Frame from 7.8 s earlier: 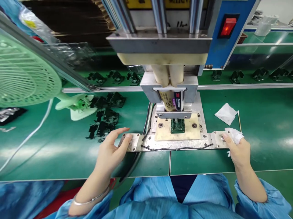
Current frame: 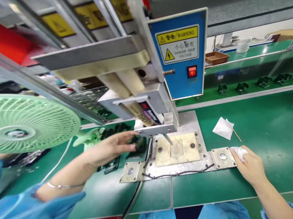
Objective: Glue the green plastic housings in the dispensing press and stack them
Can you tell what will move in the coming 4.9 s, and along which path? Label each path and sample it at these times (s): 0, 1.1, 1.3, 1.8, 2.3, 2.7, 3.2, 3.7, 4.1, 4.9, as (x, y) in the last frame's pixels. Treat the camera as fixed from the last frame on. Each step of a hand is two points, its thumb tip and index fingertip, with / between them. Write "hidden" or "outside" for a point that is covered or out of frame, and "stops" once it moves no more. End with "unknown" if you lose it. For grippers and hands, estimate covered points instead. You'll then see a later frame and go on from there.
green plastic housing: (138, 145) (178, 146) stops
crumpled white wipe: (239, 153) (233, 148) (235, 147) (236, 148) stops
left hand: (142, 142)/(143, 135) (131, 163)/(137, 155) (133, 164)/(138, 156) (133, 162)/(138, 158) stops
right hand: (231, 151)/(242, 168) (223, 148)/(225, 144) (223, 148)/(228, 145) stops

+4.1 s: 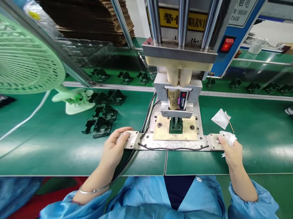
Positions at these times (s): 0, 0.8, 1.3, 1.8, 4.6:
left hand: (129, 131)/(131, 130) (129, 132)/(131, 129) (146, 131)/(138, 117) (180, 128)/(176, 118) unknown
right hand: (218, 136)/(220, 134) (219, 136)/(221, 134) (218, 137)/(220, 135) (217, 137)/(220, 135) (218, 136)/(214, 136)

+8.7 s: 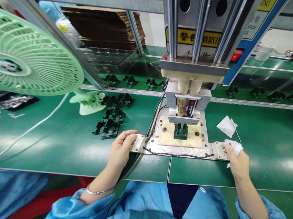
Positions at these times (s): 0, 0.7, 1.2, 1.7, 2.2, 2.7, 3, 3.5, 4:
green plastic housing: (181, 131) (181, 131) (181, 131) (181, 131) (181, 131) (177, 143) (167, 159) (178, 211) (184, 209)
crumpled white wipe: (234, 147) (235, 147) (234, 148) (235, 147) (235, 148) (234, 147) (235, 147) (254, 161) outside
left hand: (137, 134)/(136, 133) (136, 134)/(136, 133) (136, 134)/(136, 133) (136, 134)/(136, 133) (180, 142)/(176, 120) (184, 137)/(180, 139) (169, 171)/(167, 145) outside/(168, 195) outside/(179, 189)
right hand: (225, 145)/(225, 143) (225, 145)/(225, 142) (225, 145)/(226, 143) (225, 145)/(225, 142) (225, 145)/(225, 143) (225, 144)/(224, 142) (226, 145)/(226, 143) (239, 157)/(244, 155) (200, 215)/outside

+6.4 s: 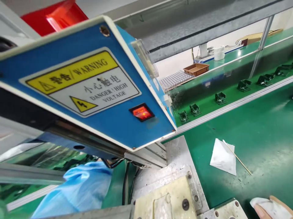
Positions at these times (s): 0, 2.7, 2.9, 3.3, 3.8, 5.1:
crumpled white wipe: hidden (274, 202) (281, 202) (280, 207) (280, 212) (279, 206)

